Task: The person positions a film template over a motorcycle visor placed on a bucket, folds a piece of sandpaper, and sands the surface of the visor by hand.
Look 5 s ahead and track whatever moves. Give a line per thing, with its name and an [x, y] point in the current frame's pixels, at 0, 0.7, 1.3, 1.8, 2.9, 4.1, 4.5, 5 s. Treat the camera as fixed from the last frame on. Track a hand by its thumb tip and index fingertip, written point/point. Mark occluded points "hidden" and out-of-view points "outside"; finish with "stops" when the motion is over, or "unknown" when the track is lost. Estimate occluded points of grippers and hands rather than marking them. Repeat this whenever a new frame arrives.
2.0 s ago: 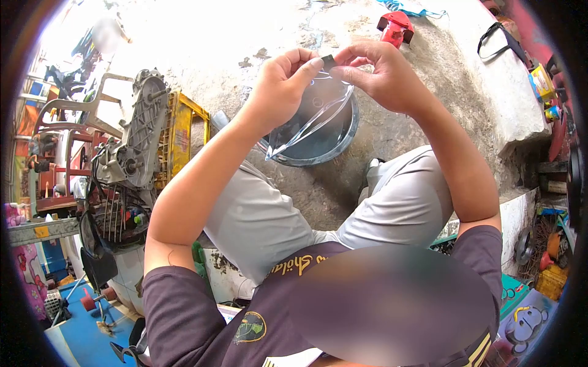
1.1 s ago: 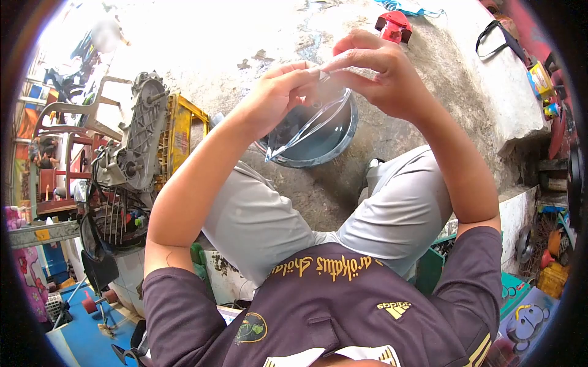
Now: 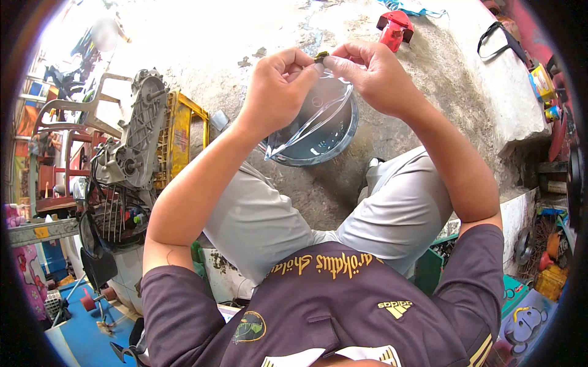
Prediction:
small dark sandpaper piece: [322, 57] [324, 55] [325, 55] [323, 50] [310, 132] hidden hidden hidden
dark pointed motorcycle visor with silvery edges: [312, 106] [312, 106] [312, 106] [312, 106] [298, 105] stops
left hand: [317, 69]/[315, 76] [317, 65]/[315, 68] [314, 64]/[312, 66] [317, 58]/[314, 57] [280, 142]/[298, 97] [272, 139]/[294, 93] stops
right hand: [328, 66]/[329, 68] [330, 62]/[328, 66] [325, 62]/[329, 68] [323, 59]/[324, 68] [311, 128]/[308, 134] [305, 125]/[312, 126] [315, 121]/[319, 123] [311, 123]/[317, 123]

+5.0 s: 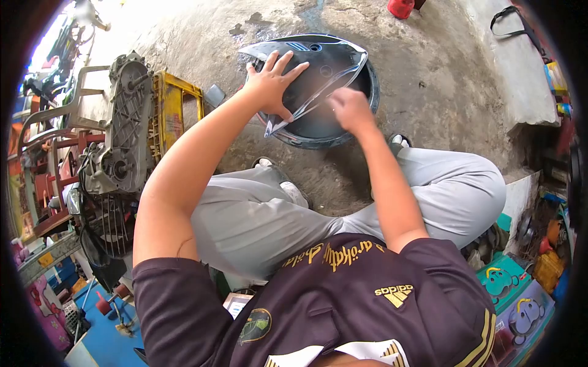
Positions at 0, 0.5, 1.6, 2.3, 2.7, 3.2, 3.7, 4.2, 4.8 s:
right hand: [328, 99]/[334, 99] [325, 100]/[331, 101] [321, 104]/[326, 104] [335, 95]/[339, 98] [331, 95]/[337, 97] [317, 107]/[322, 107] [334, 94]/[340, 97] [322, 103]/[328, 103] [338, 93]/[342, 89]

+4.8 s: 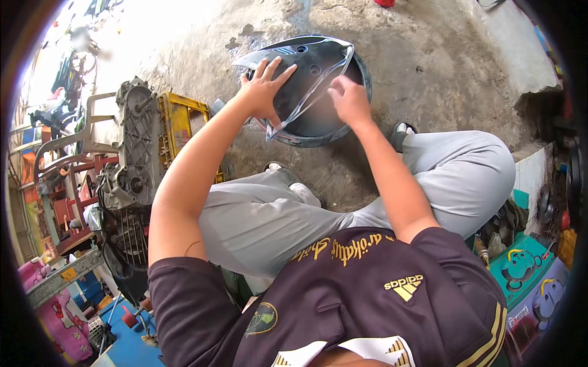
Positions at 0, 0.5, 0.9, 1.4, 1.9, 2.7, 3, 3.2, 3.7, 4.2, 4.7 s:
dark pointed motorcycle visor with silvery edges: hidden [298, 78] [299, 73] [299, 80] [307, 102] [316, 107] [315, 111] [315, 118] stops
right hand: [329, 89]/[332, 85] [325, 96]/[327, 93] [320, 102]/[328, 96] [320, 109]/[325, 104] [331, 131]/[330, 127] [356, 130]/[358, 124] [348, 136]/[353, 135] [345, 149]/[349, 144] [349, 142]/[349, 137] [351, 149]/[350, 145] [347, 149]/[346, 144]

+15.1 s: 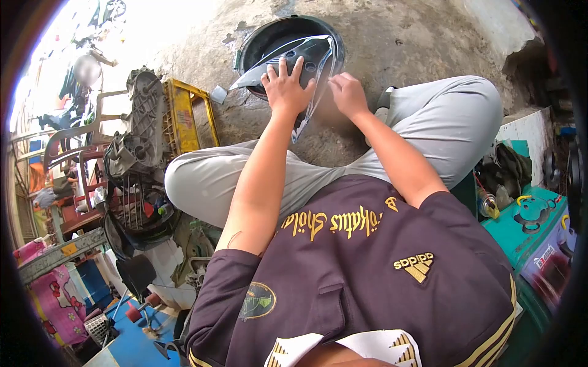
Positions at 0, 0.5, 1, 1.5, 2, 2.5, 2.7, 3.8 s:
right hand: [330, 83]/[331, 81] [324, 93]/[325, 92] [322, 101]/[322, 101] [320, 97]/[321, 96] [319, 95]/[322, 97] [323, 86]/[324, 88] [320, 96]/[322, 97] [328, 84]/[330, 85]

